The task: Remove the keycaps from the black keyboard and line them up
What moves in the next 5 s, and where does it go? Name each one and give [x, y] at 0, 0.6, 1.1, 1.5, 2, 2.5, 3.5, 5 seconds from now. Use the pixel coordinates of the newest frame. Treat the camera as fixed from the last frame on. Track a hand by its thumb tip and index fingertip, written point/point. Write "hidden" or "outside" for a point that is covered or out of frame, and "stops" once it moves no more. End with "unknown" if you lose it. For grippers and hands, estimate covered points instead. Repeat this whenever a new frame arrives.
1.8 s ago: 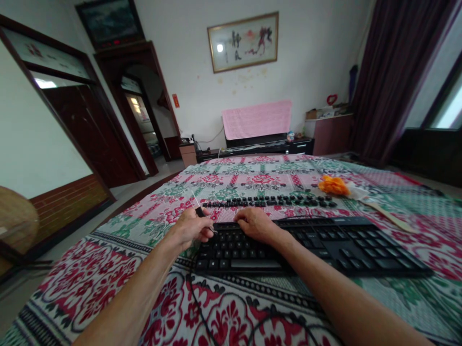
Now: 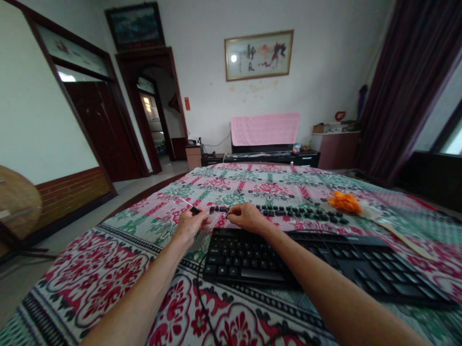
black-handled keycap puller: [196, 210] [193, 213] [194, 213] [194, 213] [195, 213] [198, 212] [212, 219] [220, 224]
black keycap: [227, 215] [215, 217] [214, 217] [214, 216] [214, 216] [213, 213] hidden hidden
left hand: [211, 212]/[206, 213] [207, 214]/[204, 215] [207, 215]/[204, 215] [208, 214]/[205, 216] [207, 215]/[205, 216] [213, 217]/[209, 216] [228, 226]/[223, 226] [226, 230]/[225, 229]
right hand: [232, 218]/[228, 220] [220, 217]/[220, 218] [217, 216]/[220, 215] [218, 215]/[220, 215] [218, 214]/[220, 214] [236, 212]/[234, 216] [251, 228]/[251, 237] [246, 226]/[248, 234]

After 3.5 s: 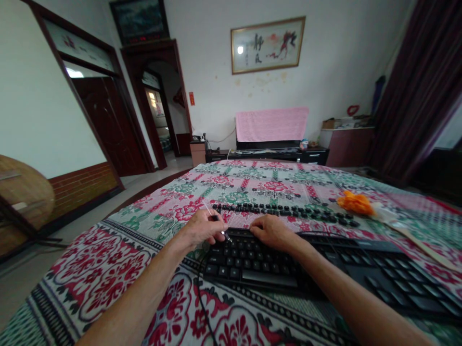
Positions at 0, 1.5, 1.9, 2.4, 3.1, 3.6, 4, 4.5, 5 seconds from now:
black-handled keycap puller: [214, 218] [221, 223] [227, 225] [219, 223] [204, 218] [211, 212] [212, 207] [192, 213] [195, 215]
black keycap: hidden hidden hidden hidden hidden [230, 229] [237, 226] [227, 215] [226, 216]
left hand: [229, 225]/[224, 225] [228, 229]/[227, 228] [229, 232]/[233, 229] [225, 231]/[228, 224] [219, 225]/[217, 216] [226, 221]/[224, 214] [226, 214]/[224, 210] [207, 216]/[203, 212] [209, 218]/[205, 213]
right hand: [254, 228]/[253, 237] [249, 226]/[250, 234] [249, 226]/[250, 234] [249, 226]/[250, 234] [250, 226]/[249, 233] [236, 227]/[231, 230] [244, 227]/[237, 227] [232, 214]/[229, 216] [229, 218]/[227, 216]

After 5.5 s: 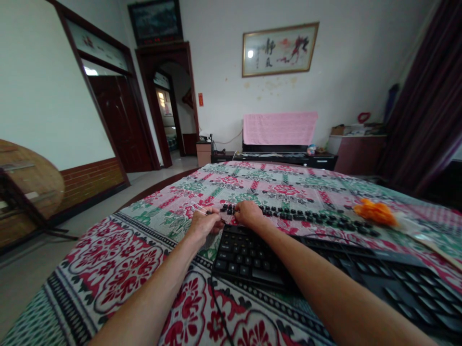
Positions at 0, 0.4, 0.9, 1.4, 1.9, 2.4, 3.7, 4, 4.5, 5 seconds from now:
black-handled keycap puller: [209, 212] [208, 211] [229, 215] [235, 219] [243, 223] [232, 220] [234, 212] [240, 223] [218, 207] [211, 206]
black keycap: hidden hidden hidden hidden hidden hidden [257, 222] [255, 218] [244, 216] [241, 216]
left hand: [223, 218]/[219, 212] [224, 214]/[218, 210] [246, 225]/[242, 224] [252, 227]/[244, 227] [253, 232]/[251, 230] [246, 228]/[242, 222] [248, 219]/[246, 216] [252, 224]/[253, 222] [233, 204]/[229, 205] [226, 202]/[221, 203]
right hand: [238, 214]/[237, 213] [244, 211]/[242, 214] [263, 233]/[259, 236] [262, 229]/[259, 234] [262, 230]/[260, 236] [262, 229]/[260, 236] [256, 225]/[251, 221] [256, 222]/[251, 221] [247, 218]/[243, 217] [244, 217]/[244, 218]

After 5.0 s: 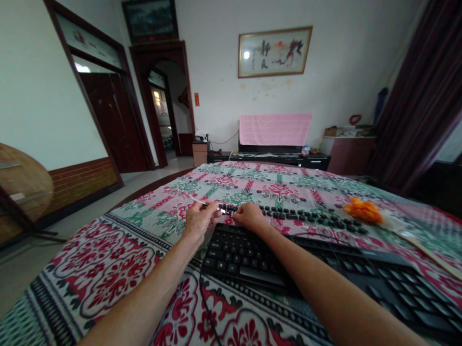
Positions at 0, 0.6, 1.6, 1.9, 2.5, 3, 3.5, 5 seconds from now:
black-handled keycap puller: [204, 206] [207, 208] [207, 207] [206, 207] [207, 208] [212, 209] [226, 214] [221, 214]
black keyboard: [317, 268] [317, 268] [317, 268] [317, 268] [317, 268] [317, 268] [316, 267] [301, 262]
left hand: [219, 201]/[215, 203] [223, 204]/[218, 206] [223, 204]/[218, 206] [222, 205]/[218, 206] [222, 205]/[218, 207] [228, 209]/[224, 209] [241, 219]/[236, 220] [235, 217]/[231, 214]
right hand: [238, 216]/[238, 217] [235, 214]/[240, 213] [238, 217]/[241, 215] [237, 216]/[241, 215] [235, 216]/[241, 214] [248, 218]/[248, 222] [266, 232]/[264, 239] [256, 224]/[255, 231]

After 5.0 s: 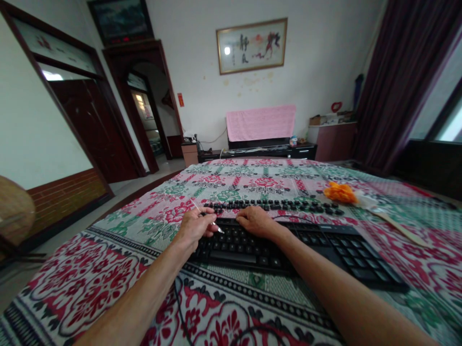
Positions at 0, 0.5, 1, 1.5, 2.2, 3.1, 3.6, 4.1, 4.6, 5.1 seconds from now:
black-handled keycap puller: [204, 213] [212, 215] [207, 214] [201, 213] [194, 209] [193, 208] [194, 208] [193, 208] [194, 208] [202, 210]
black keycap: hidden hidden hidden hidden [220, 221] [226, 211] [228, 213] [225, 209] stops
left hand: [217, 215]/[214, 212] [221, 217]/[220, 213] [221, 216]/[219, 213] [214, 213]/[210, 211] [206, 209]/[204, 206] [205, 207]/[204, 205] [206, 207]/[204, 205] [206, 207]/[205, 205] [207, 208]/[205, 205] [215, 209]/[212, 208]
right hand: [240, 218]/[240, 225] [240, 218]/[241, 226] [240, 218]/[241, 226] [240, 218]/[238, 223] [226, 222]/[223, 225] [233, 214]/[230, 215] [234, 215]/[233, 215] [230, 209]/[231, 215] [230, 207]/[231, 214] [236, 215]/[239, 219]

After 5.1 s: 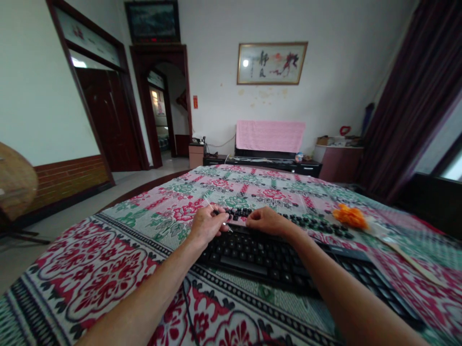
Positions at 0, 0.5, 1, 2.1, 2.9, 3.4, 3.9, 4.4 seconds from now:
black-handled keycap puller: [215, 212] [221, 218] [226, 218] [217, 216] [218, 217] [238, 225] [215, 212] [214, 211]
left hand: [229, 214]/[225, 213] [237, 221]/[233, 219] [236, 222]/[233, 221] [231, 219]/[227, 215] [234, 219]/[230, 218] [245, 230]/[249, 221] [226, 219]/[223, 211] [226, 213]/[222, 207]
right hand: [247, 223]/[249, 227] [250, 227]/[252, 236] [248, 225]/[248, 233] [248, 226]/[248, 234] [248, 226]/[247, 234] [247, 226]/[247, 233] [248, 226]/[244, 231] [236, 228]/[233, 225]

